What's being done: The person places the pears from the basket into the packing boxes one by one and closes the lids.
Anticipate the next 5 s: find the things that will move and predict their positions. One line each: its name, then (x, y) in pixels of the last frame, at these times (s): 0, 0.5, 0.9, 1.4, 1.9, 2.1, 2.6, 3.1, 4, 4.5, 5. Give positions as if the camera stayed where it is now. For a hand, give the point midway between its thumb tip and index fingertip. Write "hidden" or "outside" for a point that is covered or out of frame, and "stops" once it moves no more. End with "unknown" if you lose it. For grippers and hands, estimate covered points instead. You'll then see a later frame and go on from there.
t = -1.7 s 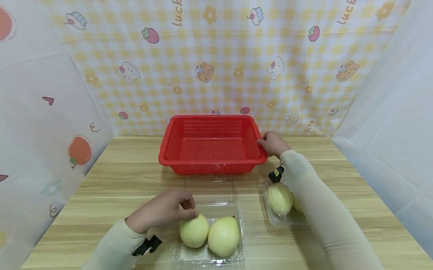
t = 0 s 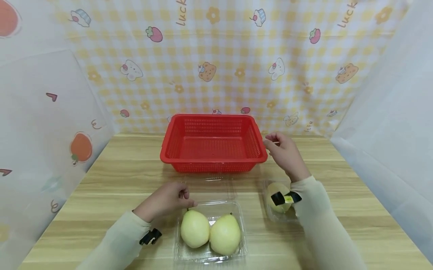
pale yellow pear: (195, 229) (195, 229) (195, 229) (195, 229) (193, 235) (192, 237) (192, 241) (191, 243) (194, 248) (192, 245) (195, 240)
pale yellow pear: (225, 235) (225, 235) (225, 235) (225, 235) (224, 237) (224, 239) (224, 242) (224, 244) (227, 247) (226, 243) (226, 238)
clear plastic clamshell box: (210, 227) (210, 227) (210, 227) (210, 227) (209, 229) (208, 231) (208, 232) (208, 233) (211, 236) (210, 233) (210, 229)
left hand: (188, 204) (181, 202) (182, 203) (184, 205) (184, 205) (184, 206) (182, 210) (183, 205) (178, 201) stops
right hand: (263, 139) (243, 171) (230, 188) (228, 191) (231, 190) (232, 190) (232, 190) (233, 189) (235, 191) stops

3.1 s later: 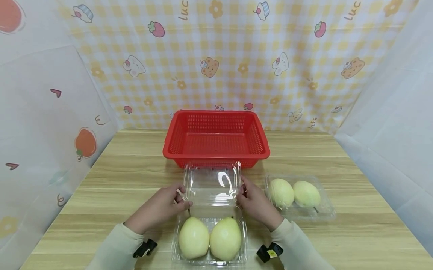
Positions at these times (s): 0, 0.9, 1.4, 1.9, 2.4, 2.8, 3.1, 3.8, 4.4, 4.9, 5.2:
pale yellow pear: (194, 238) (196, 243) (195, 240) (197, 236) (198, 225) (199, 217) (198, 212) (196, 203) (196, 198) stops
pale yellow pear: (225, 239) (228, 243) (227, 239) (228, 234) (227, 222) (228, 213) (226, 212) (223, 202) (223, 197) stops
clear plastic clamshell box: (210, 229) (213, 232) (212, 229) (212, 224) (213, 216) (214, 212) (212, 209) (210, 200) (210, 195) stops
left hand: (186, 200) (181, 197) (180, 194) (179, 195) (179, 195) (179, 192) (179, 189) (179, 183) (181, 184) (178, 192) (179, 194)

